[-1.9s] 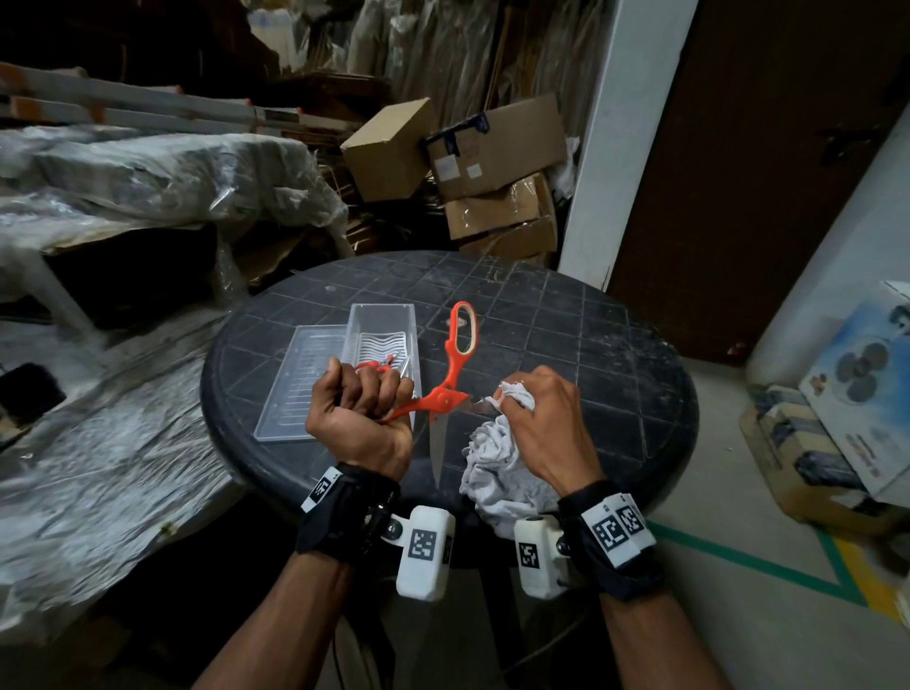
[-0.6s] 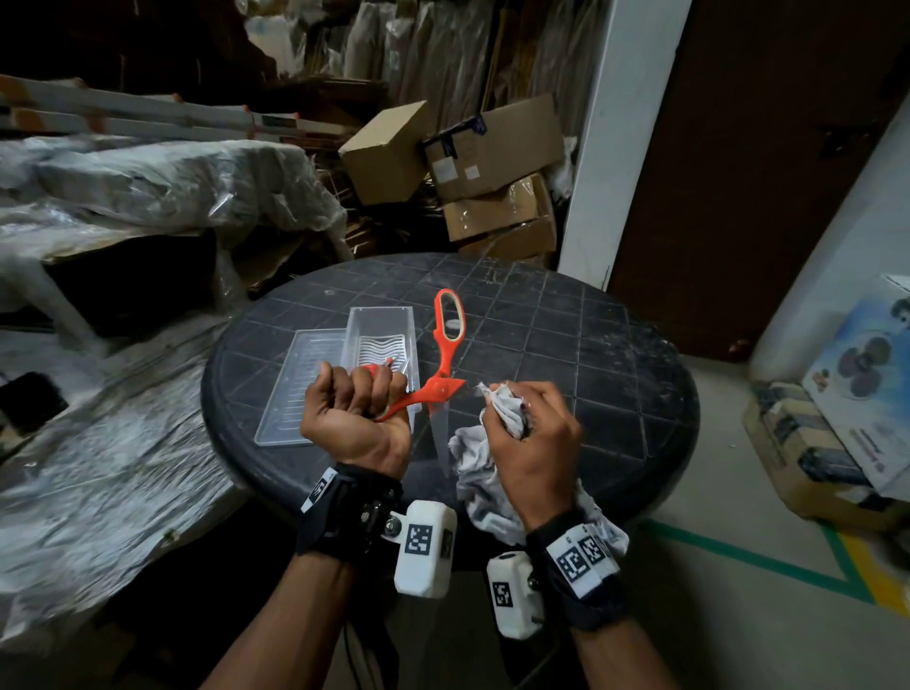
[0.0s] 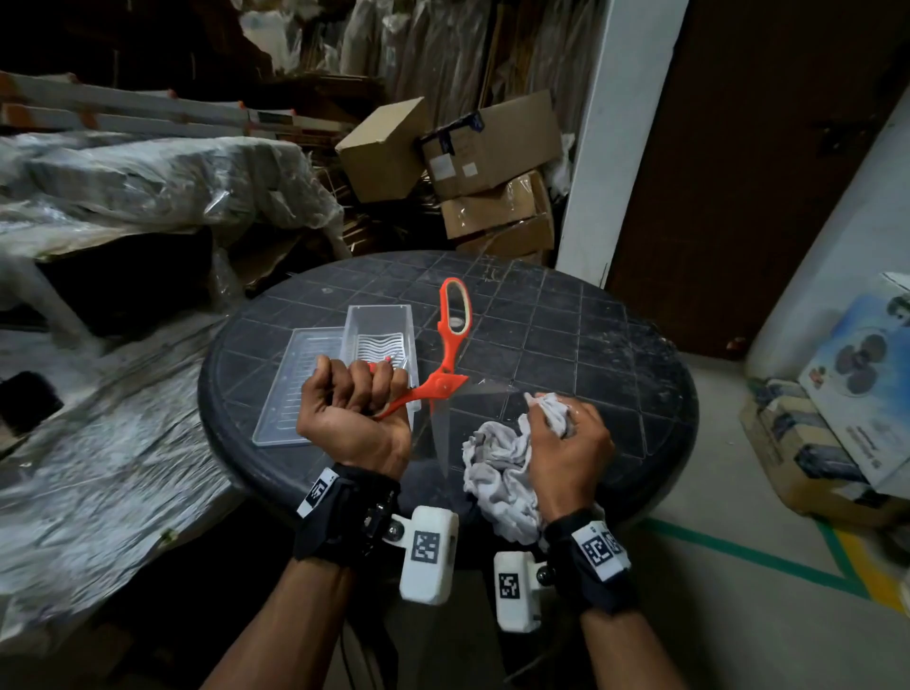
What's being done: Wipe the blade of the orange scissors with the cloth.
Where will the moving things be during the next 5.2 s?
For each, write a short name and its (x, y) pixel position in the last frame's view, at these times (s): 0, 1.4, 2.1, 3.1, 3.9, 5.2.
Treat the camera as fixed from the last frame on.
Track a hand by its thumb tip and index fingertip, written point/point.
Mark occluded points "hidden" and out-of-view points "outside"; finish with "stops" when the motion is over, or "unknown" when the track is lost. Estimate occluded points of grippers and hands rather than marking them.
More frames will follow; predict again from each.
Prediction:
large orange scissors: (441, 384) (434, 389) (435, 393) (419, 394) (419, 423) (416, 426)
white cloth: (503, 467) (479, 458) (474, 464) (476, 467) (469, 480) (467, 485)
left hand: (330, 361)/(342, 407) (332, 367)/(345, 409) (337, 370)/(349, 412) (323, 379)/(331, 421) (330, 406)/(337, 444) (326, 413)/(336, 450)
right hand: (532, 405)/(541, 395) (498, 395)/(507, 380) (473, 407)/(478, 393) (499, 400)/(505, 407) (477, 420)/(478, 420) (475, 421)/(479, 423)

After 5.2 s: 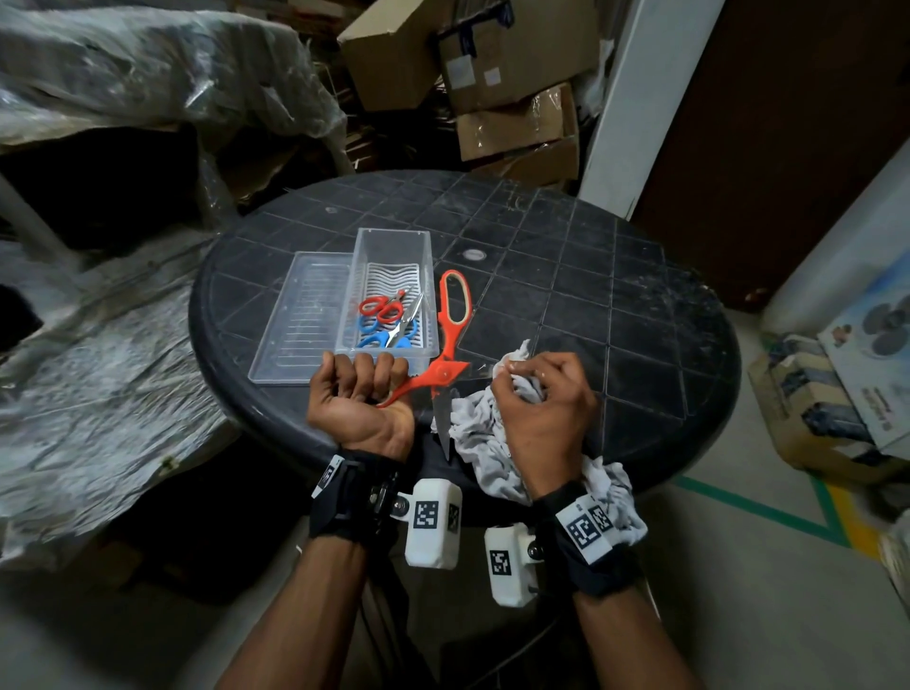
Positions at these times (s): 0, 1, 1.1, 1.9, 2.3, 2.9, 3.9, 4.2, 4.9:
large orange scissors: (441, 373) (439, 374) (440, 373) (440, 374) (441, 372) (437, 380) (449, 293) (478, 288) (505, 272)
white cloth: (492, 438) (489, 437) (494, 437) (478, 442) (480, 442) (490, 438) (520, 464) stops
left hand: (338, 353)/(349, 396) (336, 356)/(349, 396) (337, 355)/(350, 396) (339, 352)/(351, 393) (338, 355)/(349, 396) (335, 361)/(344, 402) (307, 279)/(358, 284) (334, 246)/(379, 247) (488, 342)/(482, 326)
right hand: (506, 370)/(511, 372) (492, 374)/(496, 373) (506, 371)/(509, 370) (472, 381)/(476, 371) (482, 373)/(488, 369) (516, 370)/(517, 371) (475, 343)/(508, 300) (481, 328)/(485, 312) (495, 315)/(491, 314)

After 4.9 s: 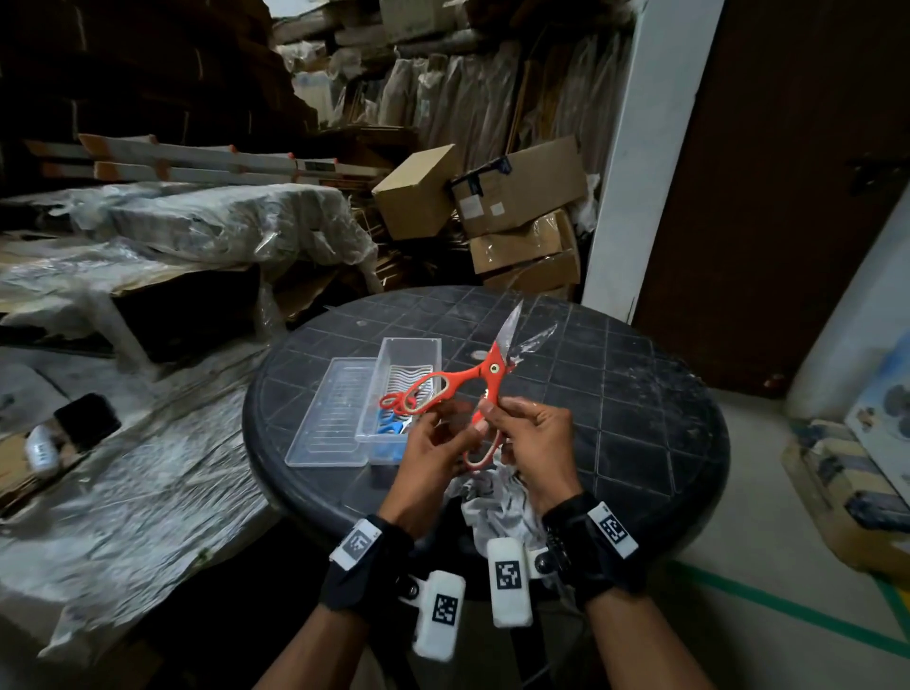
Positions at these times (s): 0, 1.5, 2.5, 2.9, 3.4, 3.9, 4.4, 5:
large orange scissors: (492, 370) (443, 411) (419, 427) (414, 432) (448, 429) (451, 427) (443, 430) (419, 428)
white cloth: (500, 505) (500, 505) (495, 503) (500, 498) (558, 447) (532, 443) (519, 461) (580, 440)
left hand: (481, 426)/(476, 413) (340, 383)/(364, 407) (333, 395)/(343, 425) (323, 398)/(335, 428) (361, 388)/(373, 417) (368, 388)/(380, 415) (357, 392)/(369, 421) (326, 394)/(339, 420)
right hand: (486, 404)/(483, 404) (456, 442)/(458, 446) (510, 450)/(509, 453) (490, 584)/(495, 500) (580, 418)/(580, 411) (542, 428)/(541, 406) (542, 521)/(543, 495) (605, 422)/(625, 422)

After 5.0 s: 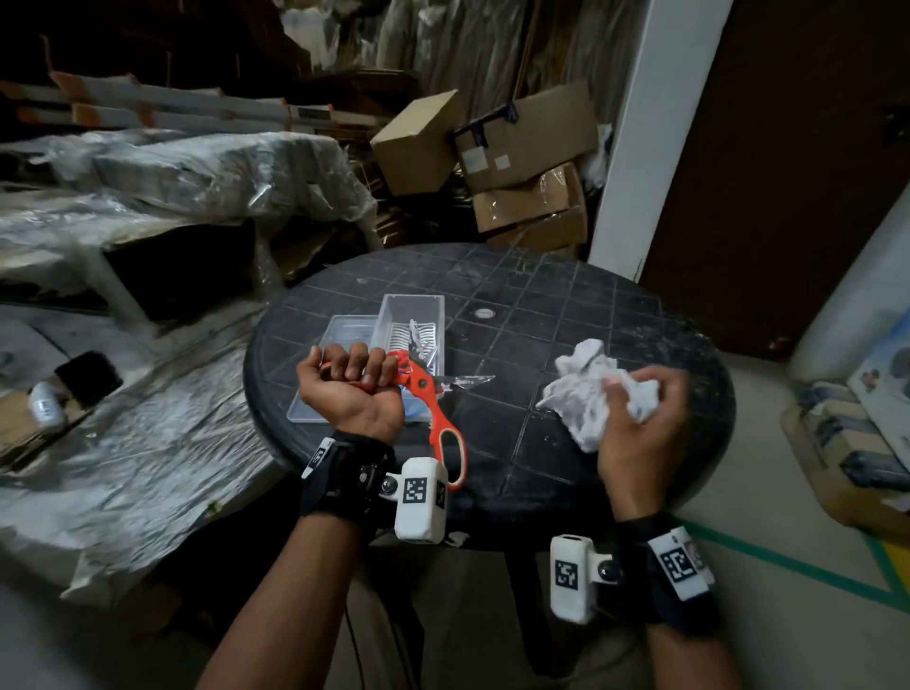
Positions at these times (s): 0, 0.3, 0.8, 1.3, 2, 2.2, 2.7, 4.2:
large orange scissors: (422, 384) (437, 390) (436, 393) (455, 403) (453, 403) (452, 405) (454, 407) (462, 323)
white cloth: (590, 394) (545, 403) (533, 408) (538, 409) (544, 412) (545, 412) (543, 415) (504, 337)
left hand: (326, 348)/(341, 375) (347, 353)/(357, 382) (346, 358)/(357, 384) (365, 365)/(380, 394) (362, 381)/(376, 407) (365, 385)/(378, 410) (366, 386)/(378, 411) (374, 297)/(388, 318)
right hand: (615, 378)/(635, 378) (515, 456)/(517, 413) (516, 429)/(510, 410) (500, 415)/(496, 407) (475, 410)/(482, 393) (472, 413)/(477, 398) (483, 405)/(490, 395) (496, 300)/(503, 302)

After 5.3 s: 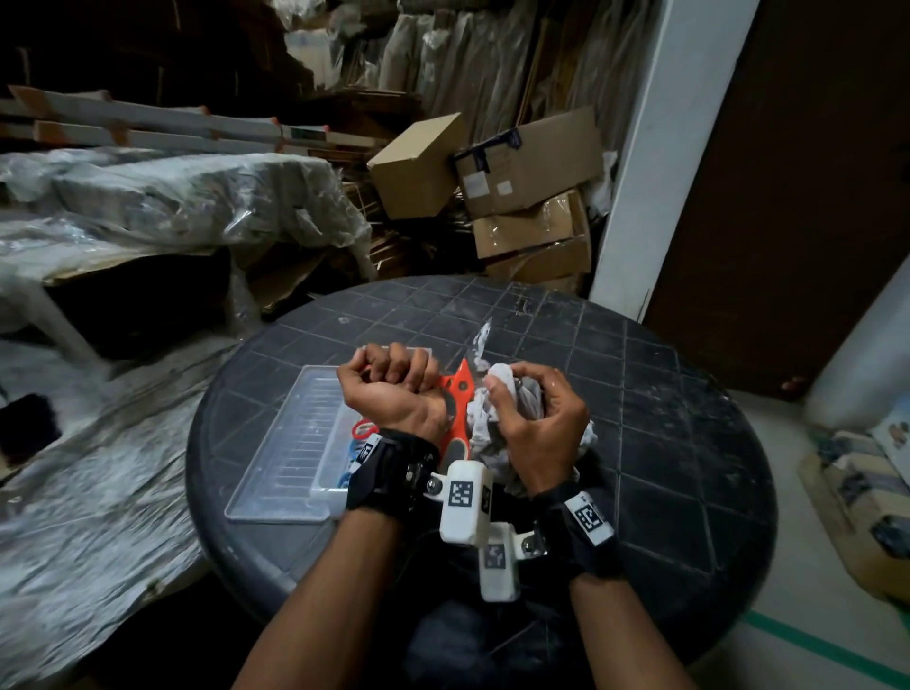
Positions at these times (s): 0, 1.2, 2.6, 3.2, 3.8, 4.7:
large orange scissors: (462, 386) (462, 358) (461, 368) stops
white cloth: (506, 413) (496, 383) (500, 389) (502, 389) (508, 395) (490, 396)
left hand: (372, 350)/(381, 377) (377, 331)/(385, 356) (374, 340)/(381, 367) stops
right hand: (495, 378)/(511, 372) (485, 358)/(492, 344) (490, 359)/(501, 347) (497, 362)/(503, 352) (514, 357)/(525, 345) (477, 378)/(487, 359)

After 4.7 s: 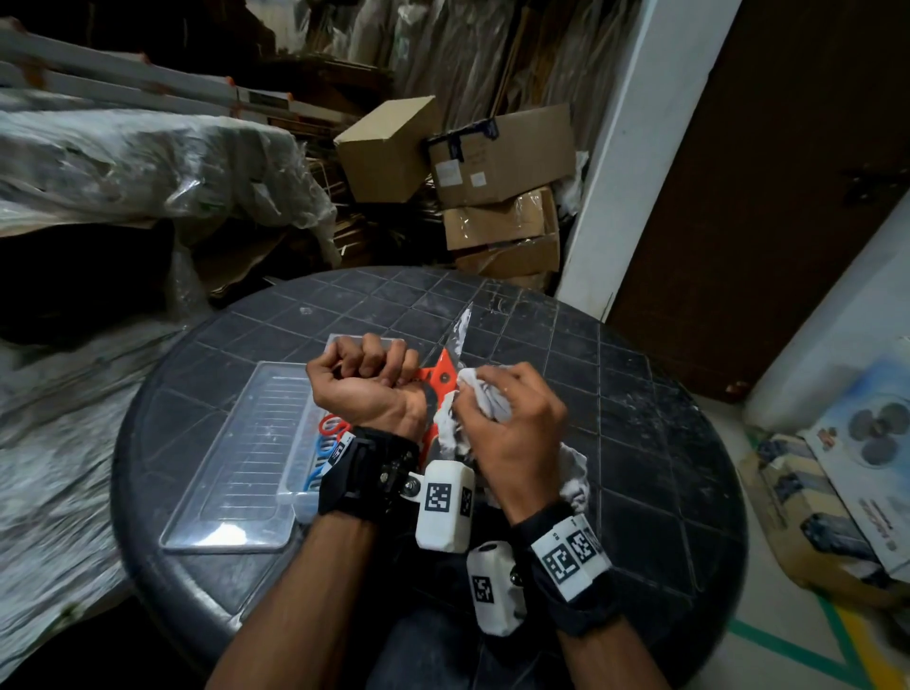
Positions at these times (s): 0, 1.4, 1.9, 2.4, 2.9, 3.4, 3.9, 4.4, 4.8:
white cloth: (476, 410) (476, 404) (476, 405) (472, 409) (474, 408) (478, 406) (487, 409) (493, 416) (494, 419)
left hand: (344, 345)/(352, 373) (341, 344)/(352, 373) (341, 343)/(355, 373) (343, 345)/(355, 375) (348, 345)/(360, 376) (353, 346)/(365, 377) (353, 347)/(363, 378) (356, 347)/(366, 379) (358, 346)/(372, 378)
right hand: (463, 389)/(475, 368) (468, 377)/(476, 364) (474, 381)/(481, 367) (468, 386)/(477, 370) (467, 384)/(472, 370) (473, 377)/(477, 373) (489, 376)/(492, 375) (495, 384)/(500, 380) (500, 381)/(503, 382)

